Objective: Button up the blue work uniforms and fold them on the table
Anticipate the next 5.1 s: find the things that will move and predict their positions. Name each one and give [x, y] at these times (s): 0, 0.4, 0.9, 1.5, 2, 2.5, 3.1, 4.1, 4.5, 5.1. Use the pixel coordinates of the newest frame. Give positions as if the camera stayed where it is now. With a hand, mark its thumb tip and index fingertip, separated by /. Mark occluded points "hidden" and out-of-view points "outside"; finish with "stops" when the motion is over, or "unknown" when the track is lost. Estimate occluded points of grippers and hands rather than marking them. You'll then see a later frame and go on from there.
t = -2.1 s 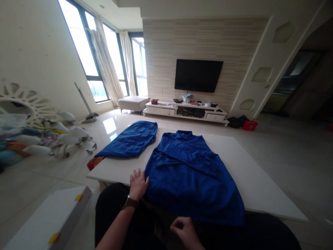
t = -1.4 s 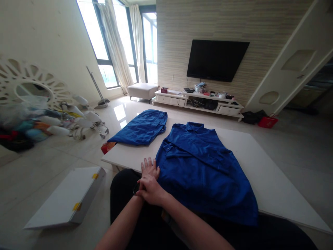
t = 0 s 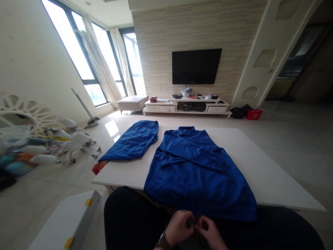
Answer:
left hand: [191, 230]/[195, 227] [193, 234]/[198, 229] [192, 231]/[195, 230] [190, 229]/[194, 229] [191, 230]/[194, 230] [191, 232]/[192, 233] [196, 242]/[191, 237] [192, 234]/[193, 234] stops
right hand: [195, 225]/[200, 229] [194, 227]/[202, 228] [193, 230]/[196, 228] [192, 229]/[193, 228] [194, 221]/[193, 225] [195, 221]/[192, 224] [195, 221]/[192, 221] stops

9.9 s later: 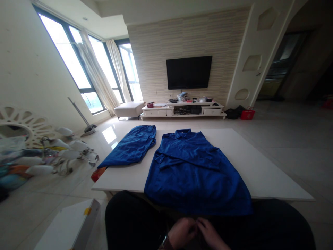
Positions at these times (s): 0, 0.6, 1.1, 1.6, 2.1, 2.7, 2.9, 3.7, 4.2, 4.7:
left hand: [194, 234]/[198, 235] [196, 233]/[199, 234] [194, 236]/[197, 236] [194, 237]/[197, 237] [193, 237]/[196, 237] [197, 246]/[193, 240] [196, 246]/[192, 240] [193, 237]/[196, 237] stops

